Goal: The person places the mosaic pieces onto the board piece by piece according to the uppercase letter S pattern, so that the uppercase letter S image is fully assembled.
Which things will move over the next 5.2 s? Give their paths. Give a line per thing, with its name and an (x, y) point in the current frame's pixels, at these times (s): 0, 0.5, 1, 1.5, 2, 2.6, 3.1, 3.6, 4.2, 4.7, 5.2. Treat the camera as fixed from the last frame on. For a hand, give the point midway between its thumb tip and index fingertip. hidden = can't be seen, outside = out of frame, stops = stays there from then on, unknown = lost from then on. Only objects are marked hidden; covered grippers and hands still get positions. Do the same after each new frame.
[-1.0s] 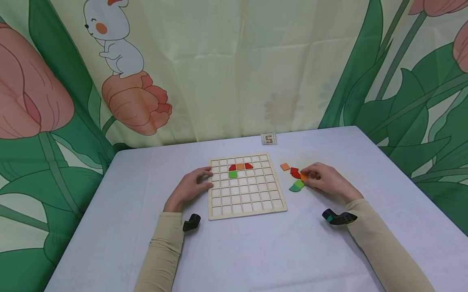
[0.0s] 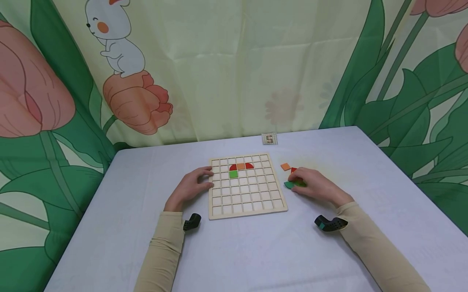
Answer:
teal quarter-circle tile: (289, 185) (273, 181) (244, 180) (233, 181) stops
right hand: (294, 186) (277, 183) (247, 182) (236, 184) (237, 183) (237, 183) (236, 182) (238, 181) (292, 160) (293, 161) (285, 163)

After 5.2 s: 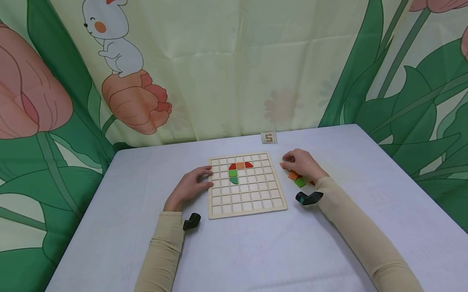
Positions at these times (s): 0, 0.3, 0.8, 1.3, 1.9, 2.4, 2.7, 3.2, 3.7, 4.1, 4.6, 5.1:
orange square tile: (283, 165) (282, 164) (282, 164) (282, 163) (280, 162) (267, 166) (256, 173) (248, 177) (244, 179) stops
right hand: (285, 162) (283, 163) (283, 164) (285, 163) (283, 163) (268, 167) (257, 174) (248, 179) (245, 179) stops

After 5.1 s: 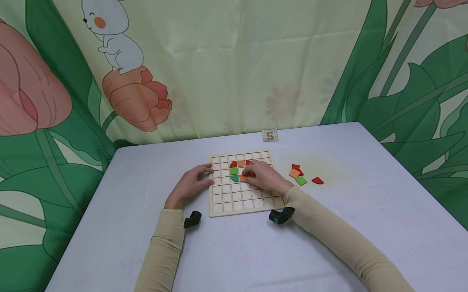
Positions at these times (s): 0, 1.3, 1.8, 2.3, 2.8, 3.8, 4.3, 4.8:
red quarter-circle tile: (317, 180) (317, 180) (317, 181) (316, 180) (314, 177) (312, 174) (287, 171) (256, 174)
right hand: (245, 179) (314, 174) (313, 178) (312, 182) (312, 178) (313, 176) (289, 172) (257, 176)

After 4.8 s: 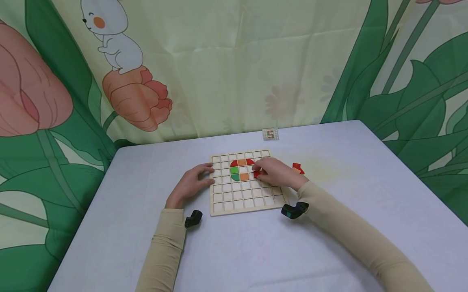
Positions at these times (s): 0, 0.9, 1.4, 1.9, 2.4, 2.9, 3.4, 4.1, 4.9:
light green square tile: (302, 179) (302, 179) (302, 179) (302, 179) (302, 179) (302, 179) (302, 178) (314, 172) (305, 167)
right hand: (258, 175) (255, 177) (255, 177) (257, 176) (295, 168) (313, 172) (308, 182) (316, 174) (306, 169)

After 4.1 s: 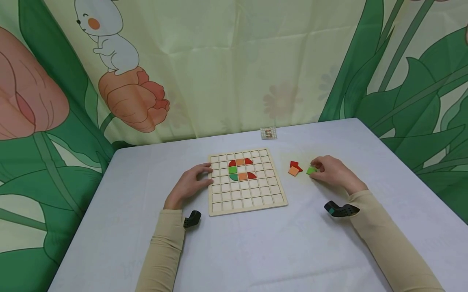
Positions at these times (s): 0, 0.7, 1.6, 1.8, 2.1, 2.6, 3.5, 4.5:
light green square tile: (312, 170) (303, 166) (257, 183) stops
right hand: (314, 172) (304, 168) (258, 184) (257, 184) (258, 184) (257, 184) (259, 182) (318, 170)

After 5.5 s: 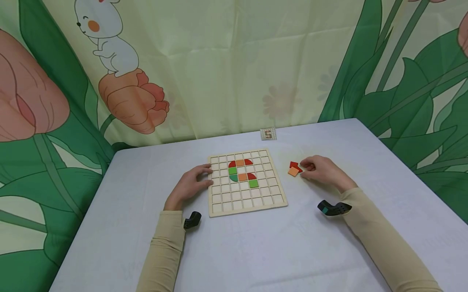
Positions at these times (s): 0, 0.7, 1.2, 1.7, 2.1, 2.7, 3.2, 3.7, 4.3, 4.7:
red quarter-circle tile: (300, 170) (297, 168) (303, 167) (303, 169) (306, 167) (303, 168) (289, 169) (260, 185) (254, 192) (254, 191)
right hand: (303, 170) (301, 170) (309, 170) (306, 171) (305, 169) (305, 169) (292, 171) (261, 188) (256, 194) (256, 194)

